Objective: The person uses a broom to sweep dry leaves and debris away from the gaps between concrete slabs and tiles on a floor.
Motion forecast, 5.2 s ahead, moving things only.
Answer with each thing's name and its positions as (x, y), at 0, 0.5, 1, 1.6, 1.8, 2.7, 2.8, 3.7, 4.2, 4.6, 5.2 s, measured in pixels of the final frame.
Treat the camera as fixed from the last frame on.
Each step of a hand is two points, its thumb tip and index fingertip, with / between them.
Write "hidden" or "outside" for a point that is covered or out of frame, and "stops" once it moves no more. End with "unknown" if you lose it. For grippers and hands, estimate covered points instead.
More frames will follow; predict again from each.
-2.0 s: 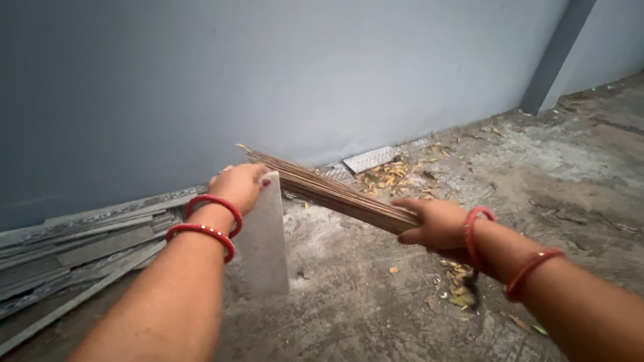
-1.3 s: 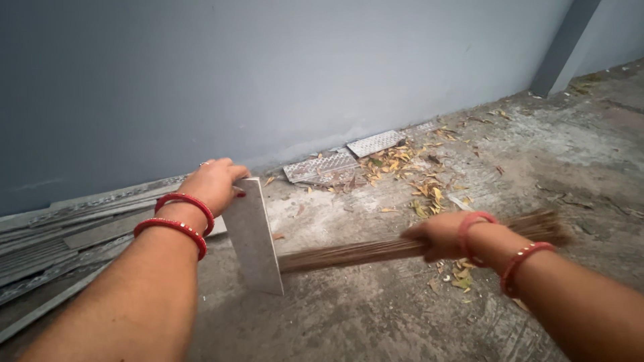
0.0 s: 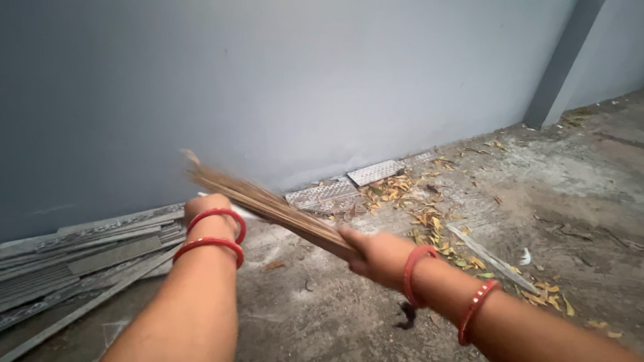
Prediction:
brown stick broom: (312, 231) (361, 233) (267, 220) (195, 235) (188, 239) (200, 245) (199, 247) (274, 236) (373, 293) (383, 273) (311, 261)
long plain grey tile: (241, 210) (206, 210) (120, 224) (82, 221) (83, 238) (105, 258) (113, 272) (141, 276) stops
left hand: (224, 201)/(218, 205) (158, 218)/(158, 223) (68, 236)/(67, 243) (42, 219)/(43, 220) (30, 231)/(42, 237) (70, 263)/(88, 279) (77, 260)/(95, 268) (178, 199)/(193, 213) (278, 195)/(274, 205) (297, 196)/(288, 208) (252, 193)/(255, 213)
right hand: (357, 267)/(344, 236) (395, 261)/(384, 232) (305, 243)/(289, 219) (235, 264)/(225, 238) (226, 266)/(219, 239) (232, 269)/(225, 243) (235, 271)/(226, 246) (316, 265)/(303, 234) (415, 321)/(403, 298) (411, 303)/(413, 300) (333, 294)/(333, 270)

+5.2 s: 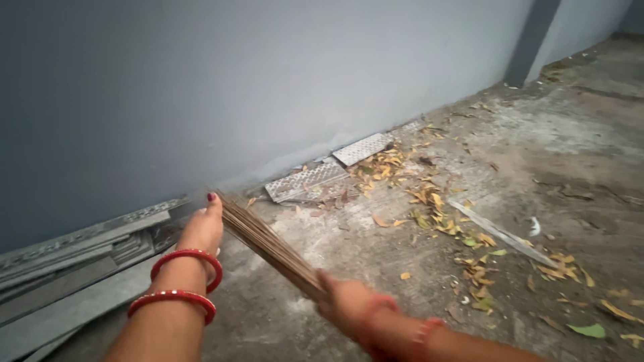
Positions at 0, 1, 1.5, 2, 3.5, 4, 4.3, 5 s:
brown stick broom: (294, 269) (436, 299) outside (524, 353) (639, 343) (540, 284) (625, 335) (600, 274)
long thin white strip: (501, 234) (501, 234) (501, 234) (501, 234) (501, 234) (453, 210) (455, 204) (455, 204)
small curled white scrap: (534, 227) (534, 227) (534, 227) (534, 227) (534, 227) (458, 196) (442, 201) (442, 201)
heap of dry yellow leaves: (475, 251) (475, 251) (475, 251) (475, 251) (475, 251) (471, 238) (480, 235) (480, 235)
left hand: (213, 194)/(221, 216) (324, 215)/(308, 232) (369, 227)/(342, 239) (468, 248)/(450, 275) (583, 306)/(553, 306) (556, 288)/(531, 291) (548, 291)/(524, 293) (539, 271)/(503, 268)
right hand: (322, 308)/(320, 277) (463, 328)/(462, 315) outside outside/(560, 361) (595, 357)/(612, 346) (549, 332)/(556, 300) outside/(619, 357) outside/(643, 302)

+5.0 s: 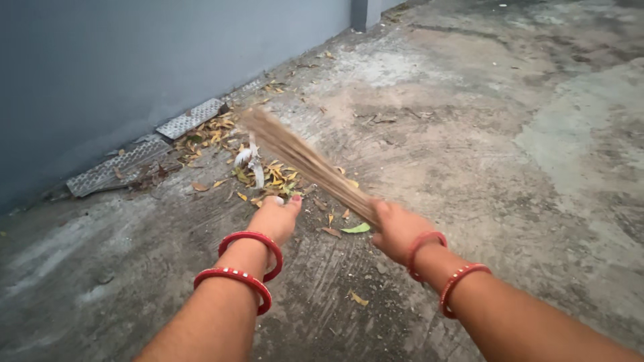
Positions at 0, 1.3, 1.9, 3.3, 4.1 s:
brown stick broom: (342, 189) (318, 152) (314, 215) (477, 256) (450, 242)
left hand: (299, 199)/(282, 203) (288, 148)/(293, 169) (287, 213)/(301, 236) (401, 287)/(403, 296) (382, 229)/(390, 238)
right hand: (377, 239)/(375, 204) (379, 180)/(369, 156) (396, 242)/(377, 216) (526, 249)/(484, 239) (478, 225)/(449, 228)

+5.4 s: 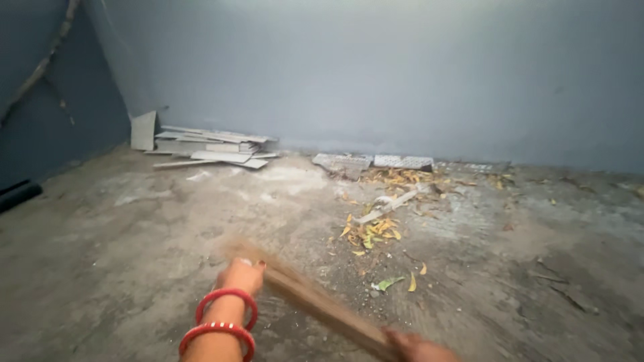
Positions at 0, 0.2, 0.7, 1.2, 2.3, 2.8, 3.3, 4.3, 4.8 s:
brown stick broom: (347, 324) (289, 336) (418, 312) (488, 313) (499, 360) (549, 346) outside outside (591, 346)
left hand: (264, 264)/(251, 267) (273, 262)/(259, 269) (333, 250)/(314, 253) (370, 265)/(348, 255) (405, 257)/(386, 247) (419, 263)/(402, 251) (463, 270)/(438, 251) (550, 296)/(519, 274) (550, 294)/(523, 276)
right hand: (407, 361)/(398, 338) (414, 350)/(410, 331) (483, 341)/(480, 311) (540, 359)/(537, 333) outside outside/(581, 341) outside outside outside

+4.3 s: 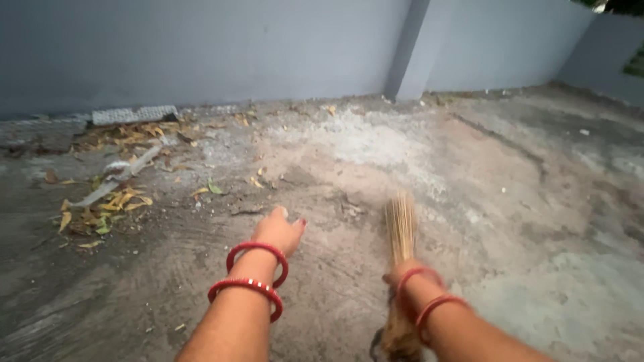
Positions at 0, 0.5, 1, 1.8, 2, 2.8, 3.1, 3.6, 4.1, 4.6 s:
brown stick broom: (402, 256) (339, 242) (336, 250) (340, 232) (315, 218) (274, 210) (297, 175) (342, 238) (322, 194) (283, 266)
left hand: (303, 221)/(281, 210) (304, 219)/(285, 210) (291, 217)/(279, 209) (291, 205)/(277, 196) (274, 214)/(260, 205) (227, 216)/(223, 212) (226, 216)/(223, 213) (232, 226)/(225, 223) (236, 225)/(236, 219) (233, 269)/(212, 262)
right hand: (387, 278)/(400, 274) (335, 267)/(344, 255) (330, 282)/(341, 267) (339, 267)/(345, 256) (323, 243)/(328, 223) (274, 238)/(280, 228) (336, 194)/(328, 187) (381, 235)/(362, 226) (359, 221)/(353, 204) (317, 278)/(304, 269)

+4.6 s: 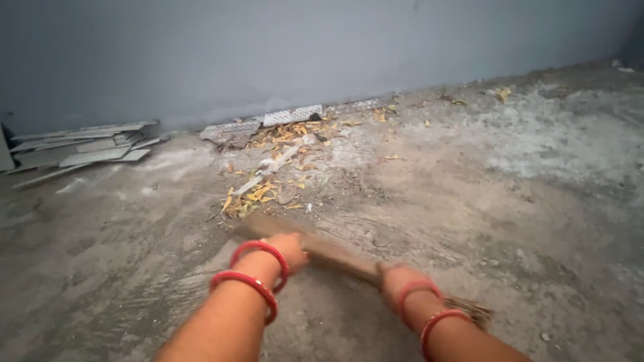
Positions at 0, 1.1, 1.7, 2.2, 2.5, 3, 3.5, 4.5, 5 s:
brown stick broom: (357, 267) (319, 200) (300, 220) (238, 257) (288, 220) (288, 208) (225, 211) (161, 201) (257, 193)
heap of dry yellow leaves: (254, 198) (269, 178) (292, 161) stops
left hand: (308, 258)/(296, 248) (236, 186)/(234, 177) (228, 193)/(227, 183) (200, 197)/(196, 187) (197, 195)/(191, 183) (207, 191)/(204, 179) (199, 184)/(194, 173) (156, 192)/(150, 177) (163, 200)/(162, 181)
right hand: (389, 289)/(381, 276) (337, 229)/(350, 207) (315, 243)/(324, 222) (254, 280)/(260, 257) (303, 241)/(313, 223) (300, 226)/(309, 211) (235, 231)/(248, 212) (172, 214)/(184, 204) (257, 206)/(271, 204)

